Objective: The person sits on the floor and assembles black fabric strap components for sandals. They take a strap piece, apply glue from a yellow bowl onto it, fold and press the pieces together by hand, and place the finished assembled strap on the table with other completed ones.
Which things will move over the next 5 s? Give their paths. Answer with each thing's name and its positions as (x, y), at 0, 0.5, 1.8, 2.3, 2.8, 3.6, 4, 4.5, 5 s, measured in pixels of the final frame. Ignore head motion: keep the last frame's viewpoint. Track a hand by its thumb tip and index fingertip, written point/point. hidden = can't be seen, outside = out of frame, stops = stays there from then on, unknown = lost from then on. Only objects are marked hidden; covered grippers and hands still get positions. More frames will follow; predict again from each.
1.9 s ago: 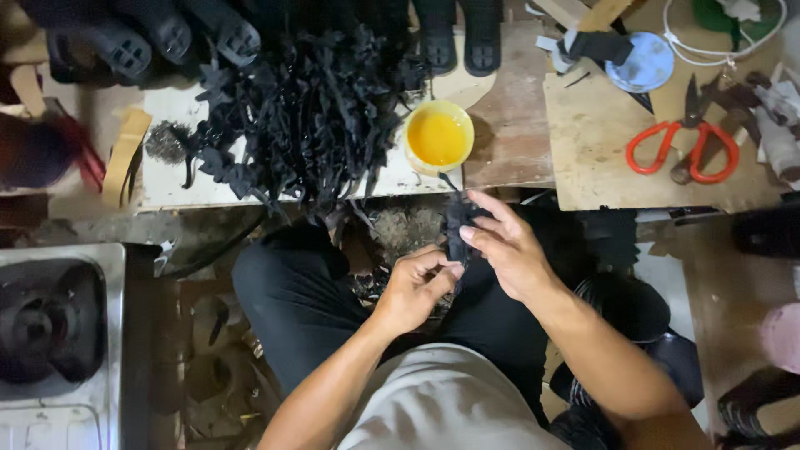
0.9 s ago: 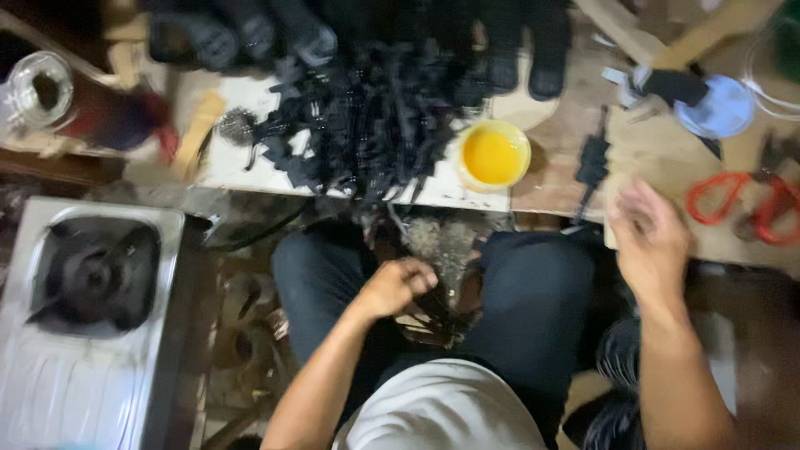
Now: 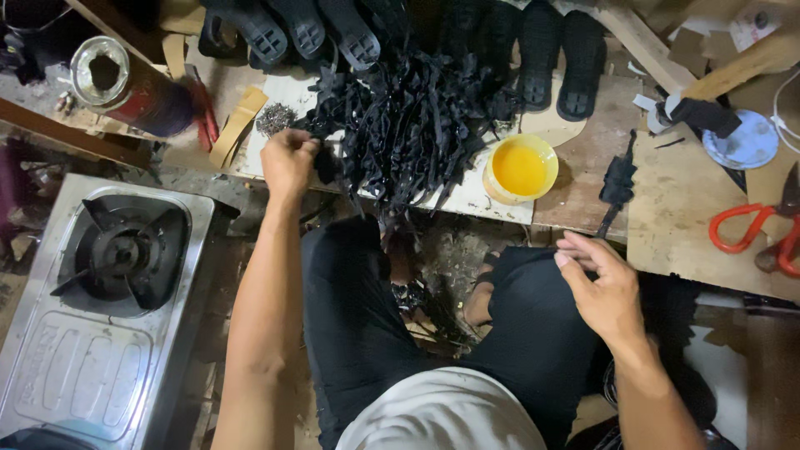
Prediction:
black fabric bow strap: (324, 157) (306, 232) (448, 323) (443, 330) (458, 297) (458, 234) (456, 220) (473, 225) (472, 222)
left hand: (316, 133)/(305, 127) (299, 203)/(299, 203) (452, 280)/(465, 258) (453, 295)/(473, 266) (457, 265)/(454, 237) (453, 268)/(449, 278) (457, 255)/(454, 265) (465, 256)/(467, 262) (470, 256)/(470, 265)
right hand: (560, 257)/(565, 233) (517, 205)/(529, 178) (487, 274)/(466, 260) (499, 266)/(484, 250) (464, 303)/(482, 242) (497, 208)/(517, 169) (509, 260)/(508, 248) (502, 294)/(475, 280) (499, 298)/(483, 288)

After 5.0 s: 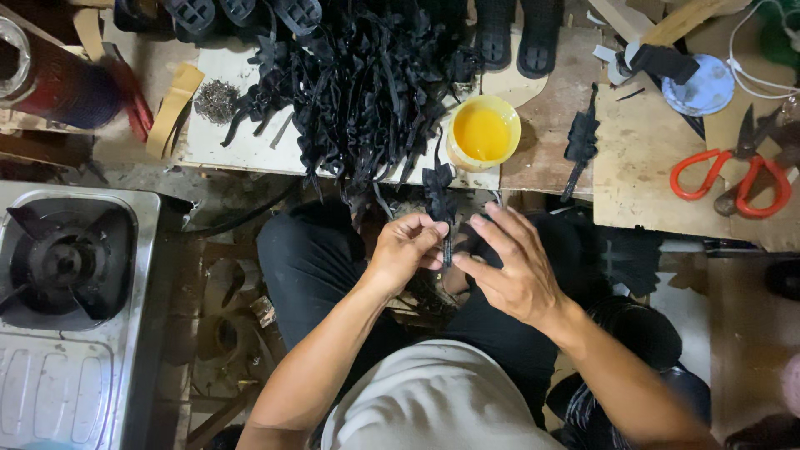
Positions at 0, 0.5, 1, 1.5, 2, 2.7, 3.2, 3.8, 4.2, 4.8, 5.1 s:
black fabric bow strap: (439, 191) (436, 191) (491, 220) (604, 143) stops
black fabric bow strap: hidden hidden hidden hidden hidden (277, 81) (352, 182) (444, 242) (451, 253) (421, 275) (416, 275)
left hand: (442, 227)/(442, 235) (440, 225)/(440, 234) (474, 267)/(475, 257) (454, 274)/(461, 259) (318, 170)/(321, 168) (277, 95)/(259, 92) (367, 193)/(348, 197) (444, 275)/(439, 259) (446, 248)/(445, 236) (427, 243)/(421, 245) (418, 247)/(418, 234)
right hand: (473, 266)/(455, 257) (471, 273)/(456, 267) (507, 232)/(527, 190) (608, 148)/(646, 112) (616, 174)/(634, 151) (583, 199)/(591, 177) (495, 215)/(502, 183) (454, 227)/(458, 188) (457, 220)/(459, 178) (457, 176)/(469, 144) (467, 178)/(484, 145)

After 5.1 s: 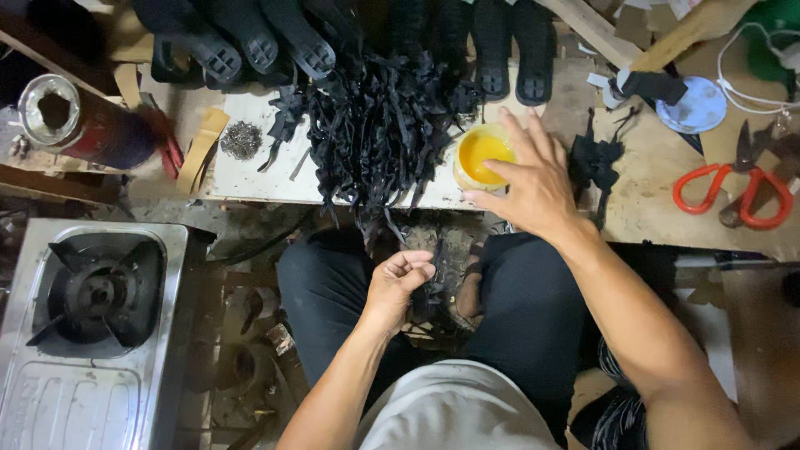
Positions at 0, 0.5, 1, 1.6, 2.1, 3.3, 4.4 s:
black fabric bow strap: (429, 297) (439, 292) (446, 305) (437, 283) (452, 250) (447, 231) (481, 260)
left hand: (429, 270)/(429, 256) (434, 268)/(441, 254) (435, 275)/(445, 251) (422, 262)/(424, 232) (454, 291)/(455, 297) (448, 260)/(454, 257) (478, 303)/(479, 310)
right hand: (474, 200)/(489, 169) (459, 274)/(445, 249) (467, 262)/(449, 256) (447, 296)/(454, 240) (463, 247)/(479, 195) (480, 285)/(458, 272) (497, 268)/(508, 224)

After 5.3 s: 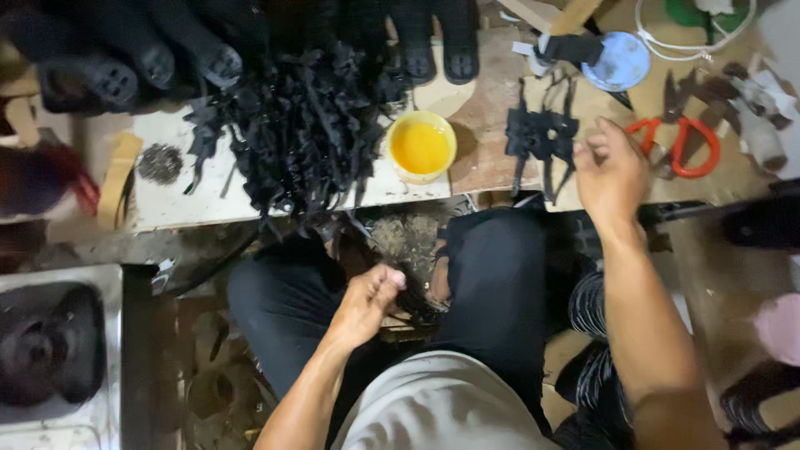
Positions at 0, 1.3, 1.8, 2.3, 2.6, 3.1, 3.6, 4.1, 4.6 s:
black fabric bow strap: (205, 127) (202, 177) (374, 288) (392, 309) (395, 312) (389, 327) (394, 318) (411, 244) (387, 224)
left hand: (397, 282)/(399, 291) (193, 147)/(190, 141) (372, 252)/(372, 246) (390, 262)/(398, 238) (391, 268)/(399, 239) (391, 286)/(399, 244) (391, 275)/(392, 240) (413, 281)/(416, 277) (401, 263)/(404, 265)
right hand: (578, 147)/(599, 119) (505, 210)/(507, 185) (424, 188)/(432, 153) (419, 261)/(398, 239) (422, 250)/(396, 243) (428, 235)/(403, 233) (433, 239)/(414, 215) (422, 243)/(432, 183) (436, 185)/(445, 163)

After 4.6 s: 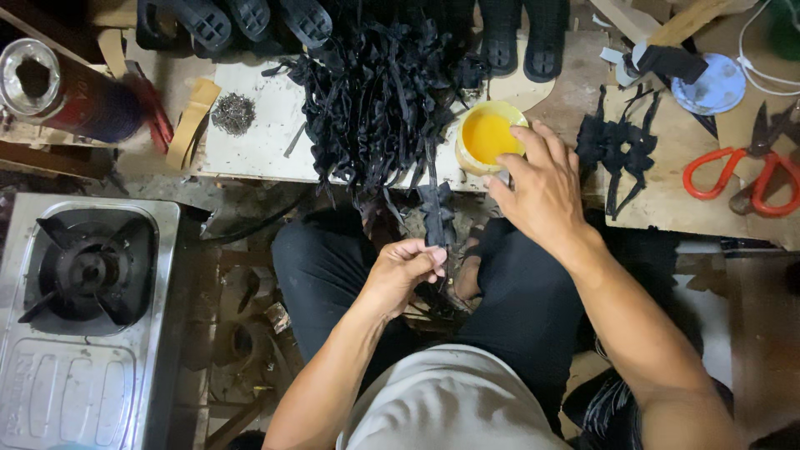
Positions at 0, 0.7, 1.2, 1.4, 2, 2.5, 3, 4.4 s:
black fabric bow strap: (435, 212) (435, 196) (441, 200) (435, 200) (441, 197) (437, 190) (488, 231) (668, 152)
left hand: (439, 254)/(442, 257) (443, 240)/(447, 244) (450, 242)/(452, 246) (446, 238)/(448, 242) (449, 236)/(451, 241) (443, 228)/(443, 237) (480, 275)/(473, 283) (321, 96)/(317, 99)
right hand: (490, 183)/(504, 162) (454, 267)/(467, 227) (455, 268)/(469, 227) (462, 264)/(469, 228) (469, 273)/(449, 256) (474, 285)/(454, 277) (488, 250)/(512, 204) (588, 226)/(598, 201)

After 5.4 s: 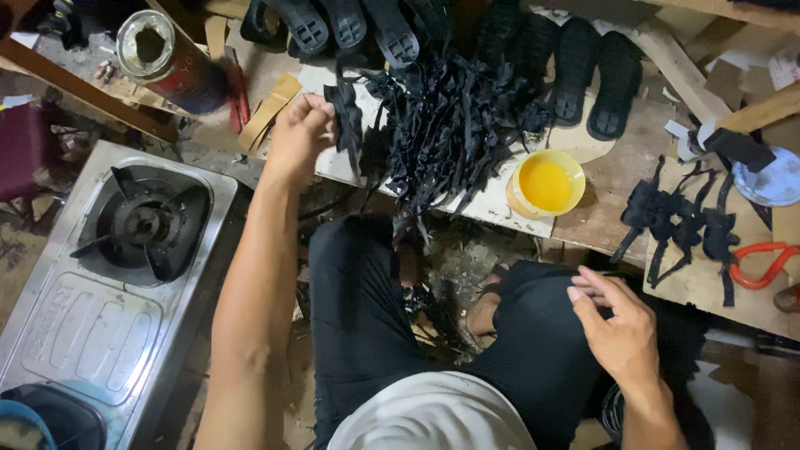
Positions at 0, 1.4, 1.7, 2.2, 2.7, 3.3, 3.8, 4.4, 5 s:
black fabric bow strap: (346, 119) (452, 318) (459, 312) (452, 312) (449, 325) (450, 340) (459, 313) (484, 262) (468, 242)
left hand: (334, 104)/(331, 106) (470, 298)/(475, 295) (456, 280)/(461, 279) (462, 277)/(481, 264) (462, 283)/(473, 264) (465, 300)/(480, 269) (460, 278)/(462, 244) (472, 304)/(470, 307) (467, 276)/(458, 286)
right hand: (574, 292)/(583, 266) (512, 242)/(516, 216) (518, 217)/(544, 186) (530, 212)/(545, 197) (493, 284)/(476, 266) (498, 281)/(480, 268) (485, 298)/(495, 255) (491, 264)/(520, 212) (531, 226)/(548, 222)

